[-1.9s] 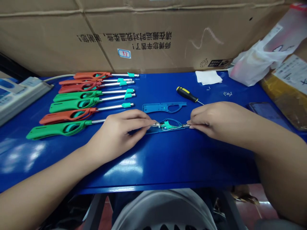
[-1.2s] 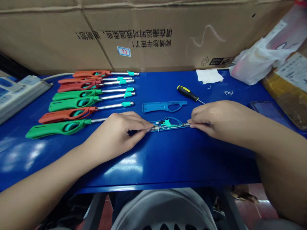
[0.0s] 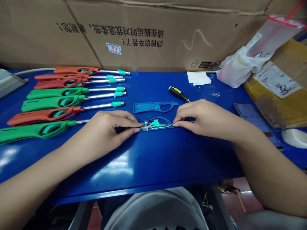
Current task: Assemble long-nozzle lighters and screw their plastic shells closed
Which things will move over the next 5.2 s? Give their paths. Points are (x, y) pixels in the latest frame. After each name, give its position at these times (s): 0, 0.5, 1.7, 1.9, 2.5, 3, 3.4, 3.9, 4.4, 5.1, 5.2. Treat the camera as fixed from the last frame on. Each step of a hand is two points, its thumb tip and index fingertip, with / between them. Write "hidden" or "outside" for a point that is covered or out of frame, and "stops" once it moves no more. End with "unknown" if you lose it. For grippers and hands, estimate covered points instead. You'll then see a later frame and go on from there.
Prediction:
left hand: (142, 129)/(146, 128) (142, 130)/(146, 129) (147, 128)/(154, 126) (147, 128)/(155, 127) (147, 128)/(155, 127) (148, 129)/(153, 131) (148, 130)/(154, 130) (147, 130)/(155, 129) (147, 131)/(156, 128) stops
right hand: (179, 123)/(177, 128) (174, 122)/(177, 126) (169, 125)/(167, 125) (169, 126)/(167, 126) (163, 127)/(159, 126) (166, 125)/(164, 126) (168, 124)/(168, 126) (169, 124)/(169, 126) (169, 124)/(168, 126) (170, 125)/(175, 126) (171, 125)/(176, 126)

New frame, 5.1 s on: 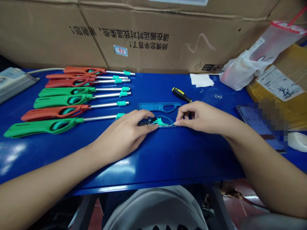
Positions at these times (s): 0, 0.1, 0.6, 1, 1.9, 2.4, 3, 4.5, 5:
blue plastic shell half: (159, 107) (159, 107) (159, 107) (159, 107) (157, 103) (163, 104) (159, 118) (158, 121) (158, 122)
left hand: (150, 129)/(160, 127) (149, 129)/(160, 126) (144, 120)/(150, 113) (144, 123)/(148, 118) (139, 106)/(139, 91) (145, 114)/(148, 106) (148, 124)/(152, 116) (149, 129)/(153, 119) (149, 129)/(153, 120)
right hand: (173, 125)/(178, 126) (174, 125)/(179, 126) (178, 124)/(181, 126) (177, 121)/(180, 121) (183, 101)/(185, 99) (188, 100)/(186, 102) (172, 125)/(170, 116) (176, 124)/(172, 119) (175, 125)/(169, 119)

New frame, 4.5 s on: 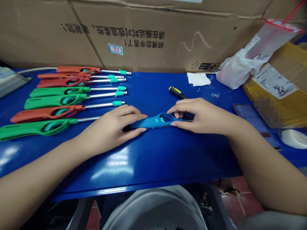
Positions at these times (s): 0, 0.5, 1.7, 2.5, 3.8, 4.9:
left hand: (145, 129)/(149, 119) (146, 129)/(150, 119) (141, 126)/(143, 121) (145, 131)/(145, 127) (141, 127)/(142, 124) (144, 128)/(154, 116)
right hand: (173, 124)/(169, 118) (172, 124)/(165, 118) (171, 119)/(165, 111) (170, 125)/(170, 123) (172, 120)/(172, 121) (177, 120)/(166, 119)

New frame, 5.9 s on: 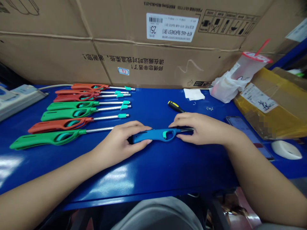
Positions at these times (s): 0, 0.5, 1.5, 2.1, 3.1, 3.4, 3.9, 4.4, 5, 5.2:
blue long-nozzle lighter body: (162, 136) (166, 141) (166, 141) (172, 145) (167, 145) stops
blue plastic shell half: (156, 134) (159, 140) (158, 140) (165, 144) (162, 145) (161, 145) (162, 146) stops
black and yellow screwdriver: (178, 108) (181, 108) (210, 88) (197, 93) (173, 114) (154, 127) (154, 131) (172, 121) (170, 122) (162, 127)
tiny silver screw: hidden hidden hidden (162, 118) (144, 146) (137, 153) (138, 152) (147, 145) (142, 149) (141, 152)
left hand: (151, 140)/(154, 131) (153, 146)/(156, 135) (149, 146)/(151, 132) (157, 153)/(159, 142) (150, 157)/(152, 140) (150, 156)/(152, 144) (154, 158)/(155, 143) (151, 146)/(153, 145) (152, 155)/(157, 138) (153, 158)/(157, 142)
right hand: (178, 135)/(170, 132) (179, 113)/(177, 106) (200, 85)/(207, 81) (204, 76)/(200, 88) (178, 98)/(178, 102) (157, 125)/(160, 122) (158, 131)/(160, 121) (178, 105)/(179, 108) (174, 107)/(176, 109) (164, 116)/(166, 119)

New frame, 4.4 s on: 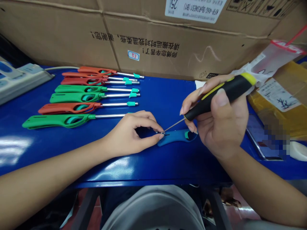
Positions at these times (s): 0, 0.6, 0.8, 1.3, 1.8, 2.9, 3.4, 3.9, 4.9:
black and yellow screwdriver: (204, 106) (202, 107) (195, 111) (186, 114) (185, 116) (182, 113) (179, 115) (179, 114) (180, 121)
tiny silver screw: (163, 133) (162, 135) (161, 138) (160, 138) (161, 139) (157, 139) (150, 140) (154, 139) hidden
left hand: (162, 135)/(165, 134) (163, 144)/(168, 128) (163, 147)/(167, 132) (161, 146)/(166, 135) (161, 147)/(166, 135) (162, 144)/(166, 133) (162, 144)/(166, 134) (162, 144)/(166, 133) (165, 144)/(168, 135)
right hand: (213, 88)/(208, 94) (206, 90)/(204, 94) (194, 100)/(190, 105) (183, 113)/(182, 110) (176, 120)/(178, 114) (166, 126)/(194, 68) (178, 123)/(186, 91) (173, 124)/(182, 94) (168, 132)/(174, 93)

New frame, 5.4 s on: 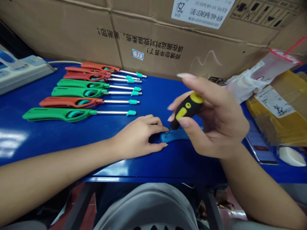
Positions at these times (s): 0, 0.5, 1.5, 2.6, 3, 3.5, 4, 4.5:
black and yellow screwdriver: (183, 113) (191, 111) (188, 115) (185, 115) (183, 117) (187, 117) (186, 112) (187, 114)
right hand: (177, 121)/(183, 79) (175, 122)/(179, 86) (176, 128)/(177, 97) (183, 122)/(174, 99) (187, 123)/(170, 105) (179, 124)/(177, 105) (185, 120)/(174, 94) (188, 119)/(174, 99)

